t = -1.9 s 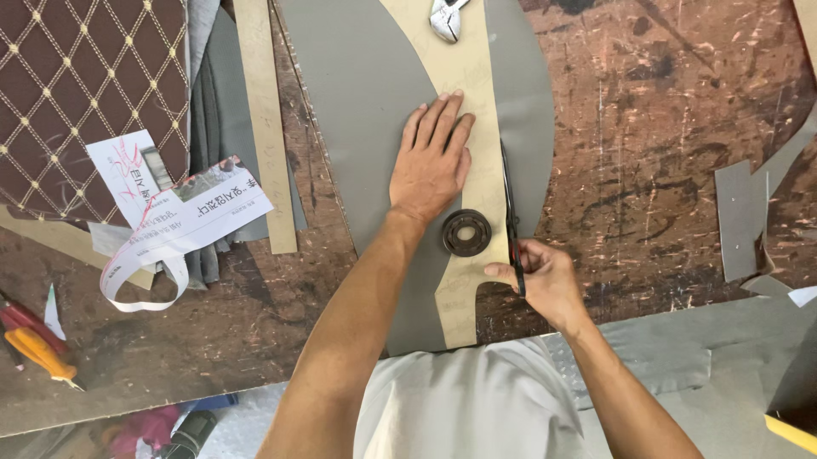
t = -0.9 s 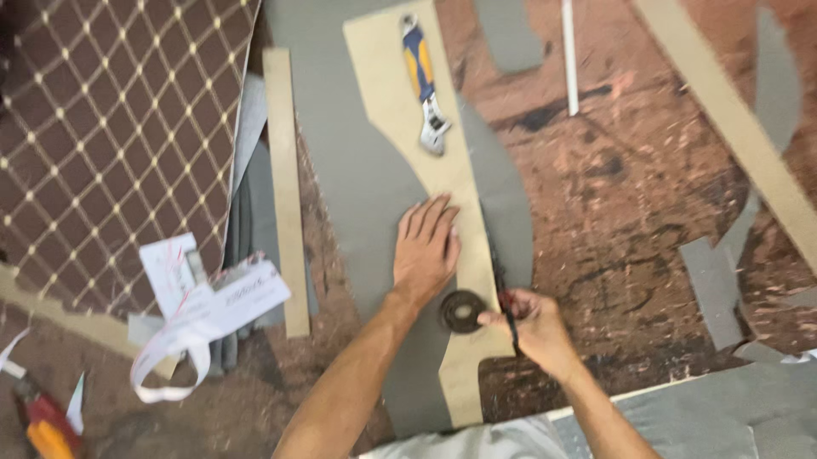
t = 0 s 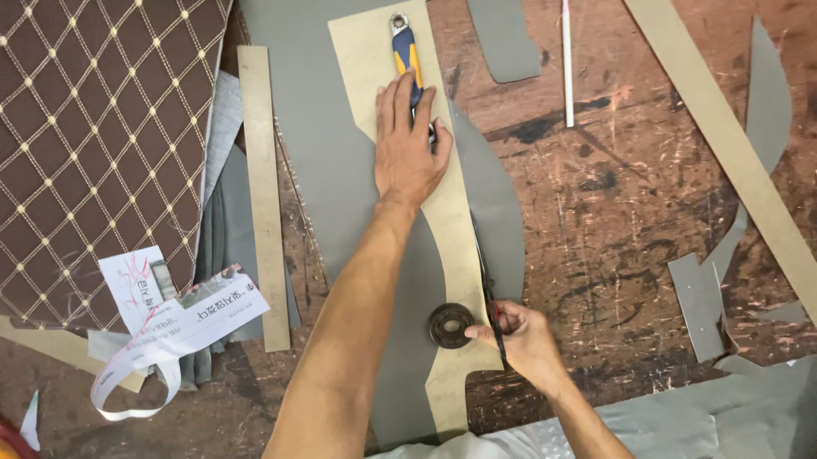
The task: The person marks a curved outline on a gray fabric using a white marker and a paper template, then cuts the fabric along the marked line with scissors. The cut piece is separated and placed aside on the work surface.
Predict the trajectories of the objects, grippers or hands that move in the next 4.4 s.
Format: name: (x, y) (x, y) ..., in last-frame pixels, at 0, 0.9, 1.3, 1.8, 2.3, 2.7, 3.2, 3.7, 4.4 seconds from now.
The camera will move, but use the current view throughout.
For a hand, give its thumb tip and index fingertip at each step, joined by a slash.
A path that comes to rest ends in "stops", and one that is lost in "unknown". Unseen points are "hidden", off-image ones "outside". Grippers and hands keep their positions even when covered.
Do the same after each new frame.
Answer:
black scissors with red-black handles: (489, 291) (481, 257) (475, 231) (470, 210) (468, 198) (469, 196) (465, 177) (463, 167) (523, 45)
left hand: (437, 125)/(431, 89) (431, 122)/(431, 85) (430, 124)/(431, 84) (431, 123)/(430, 82) (430, 122)/(428, 81) (429, 121)/(427, 80) (429, 120)/(426, 79) (430, 118)/(426, 75) (420, 36)/outside
right hand: (470, 330)/(478, 316) (462, 296)/(469, 282) (456, 278)/(465, 266) (451, 256)/(459, 246) (448, 244)/(458, 238) (448, 240)/(456, 233) (446, 220)/(455, 216) (444, 210)/(455, 205) (545, 86)/(533, 89)

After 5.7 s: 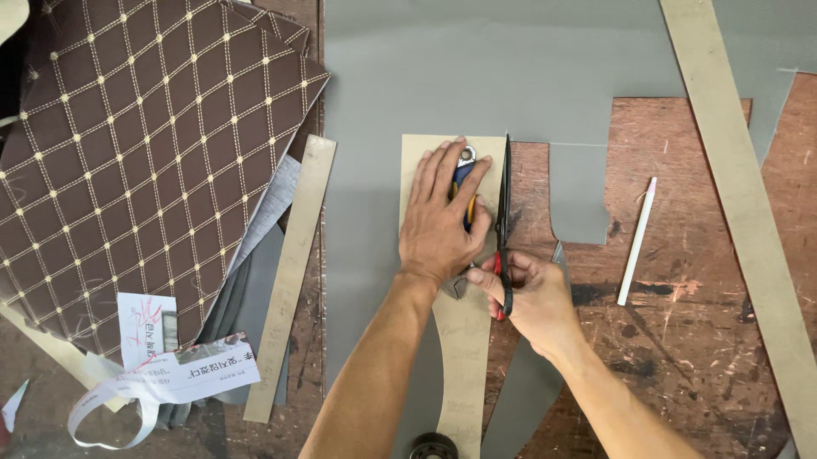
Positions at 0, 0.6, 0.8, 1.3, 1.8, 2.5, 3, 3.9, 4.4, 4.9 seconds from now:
black scissors with red-black handles: (503, 229) (577, 204) (613, 156) (606, 135) (599, 137) (591, 135) (566, 128) (522, 119) (557, 232) (592, 346)
left hand: (478, 204)/(487, 157) (488, 205)/(488, 165) (488, 203)/(488, 163) (490, 198)/(490, 159) (491, 197)/(491, 158) (491, 196)/(491, 156) (491, 193)/(486, 151) (502, 198)/(495, 154) unknown
right hand: (474, 276)/(482, 274) (587, 251)/(583, 247) (657, 208)/(641, 187) (664, 176)/(641, 156) (646, 183)/(631, 156) (640, 180)/(627, 154) (614, 174)/(604, 146) (558, 176)/(549, 147) unknown

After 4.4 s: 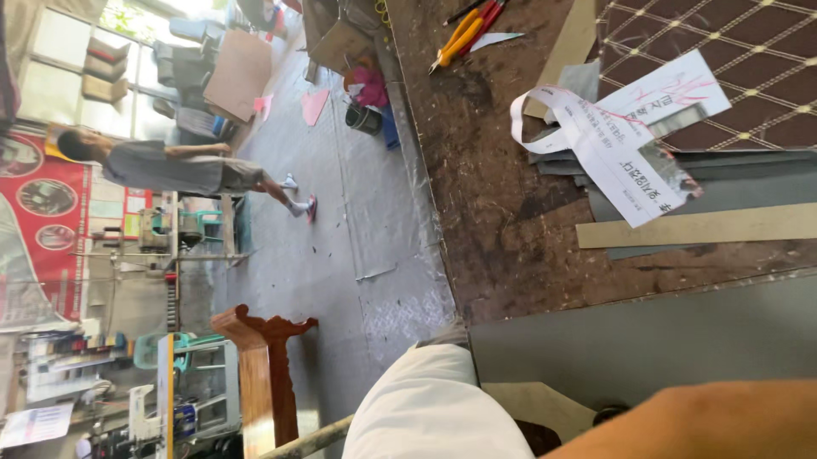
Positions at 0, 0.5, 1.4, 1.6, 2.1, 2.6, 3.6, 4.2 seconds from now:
black scissors with red-black handles: outside outside outside outside (414, 454) (392, 402) (447, 344) (468, 359)
dark metal ball bearing: (577, 426) (577, 426) (577, 426) (577, 426) (568, 442) stops

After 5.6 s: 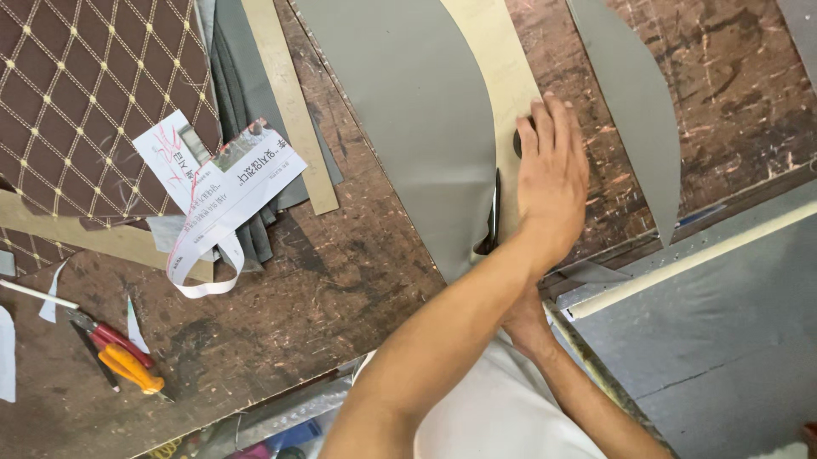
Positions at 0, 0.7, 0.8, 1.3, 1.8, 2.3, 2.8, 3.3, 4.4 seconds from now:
black scissors with red-black handles: (493, 229) (503, 207) (502, 204) (507, 185) (511, 176) (546, 225) (522, 148) (526, 134) (522, 77)
large gray fabric sheet: (411, 102) (411, 102) (411, 102) (411, 102) (411, 102) (411, 102) (411, 102) (411, 102) (414, 85)
left hand: (559, 168)/(560, 109) (556, 146)/(541, 98) (560, 144)/(542, 100) (558, 138)/(543, 94) (559, 136)/(544, 89) (535, 84)/(511, 53) (492, 123)/(459, 103) (503, 126)/(466, 102) (501, 123)/(468, 95)
right hand: (481, 293)/(493, 265) (494, 265)/(499, 254) (491, 265)/(497, 254) (492, 246)/(500, 223) (505, 234)/(509, 217) (517, 216)/(516, 210) (515, 201)/(517, 198) (524, 187)/(525, 183) (535, 129)/(532, 128)

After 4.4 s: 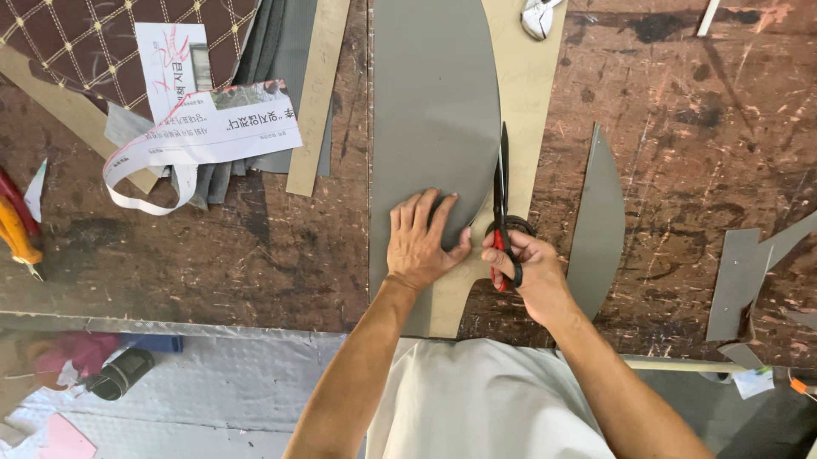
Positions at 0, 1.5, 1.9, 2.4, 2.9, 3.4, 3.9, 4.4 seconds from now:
black scissors with red-black handles: (500, 208) (512, 141) (514, 132) (513, 108) (510, 79) (509, 62) (507, 44) (502, 36)
large gray fabric sheet: (431, 112) (431, 73) (430, 76) (430, 67) (428, 55) (422, 45) (420, 42) (411, 43)
left hand: (465, 231)/(452, 196) (457, 220)/(453, 188) (456, 220)/(451, 188) (455, 219)/(451, 188) (453, 219)/(449, 189) stops
right hand: (485, 256)/(485, 250) (501, 189)/(501, 185) (503, 182)/(504, 176) (505, 161)/(504, 158) (502, 135)/(505, 136) (506, 111)/(508, 116) (506, 95)/(510, 97) (505, 88)/(509, 88)

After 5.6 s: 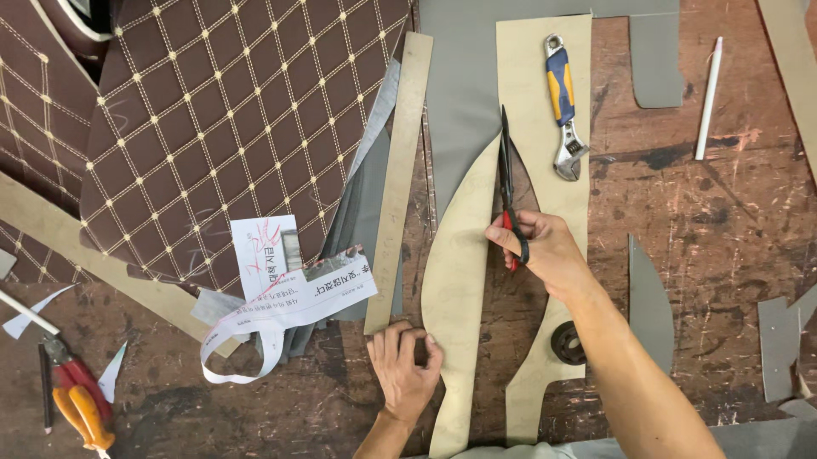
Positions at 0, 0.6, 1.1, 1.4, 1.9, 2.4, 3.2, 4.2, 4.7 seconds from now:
black scissors with red-black handles: (507, 191) (505, 162) (502, 139) (502, 113) (502, 106) (607, 102) outside hidden hidden
dark metal ball bearing: (568, 343) (568, 343) (568, 343) (568, 343) (568, 343) (568, 343) (606, 330) (708, 301) (708, 301)
blue and yellow adjustable wrench: (562, 107) (562, 107) (562, 107) (562, 107) (562, 107) (561, 93) (750, 189) stops
beige curved template: (568, 210) (568, 210) (568, 210) (568, 210) (568, 210) (568, 210) (568, 210) (586, 184) (594, 213)
large gray fabric sheet: (462, 140) (461, 131) (461, 121) (461, 119) (460, 113) (474, 138) (545, 276) stops
left hand: (429, 339)/(421, 333) (428, 337)/(421, 334) (427, 340)/(420, 336) (427, 342)/(419, 337) (428, 347)/(420, 342) (446, 370)/(440, 367) (663, 377)/(655, 343) (635, 386)/(620, 375) (597, 381)/(590, 374)
right hand: (492, 232)/(494, 232) (488, 202)/(491, 203) (484, 179)/(488, 181) (481, 154)/(489, 160) (480, 145)/(489, 151) (569, 145)/(618, 131) outside unknown

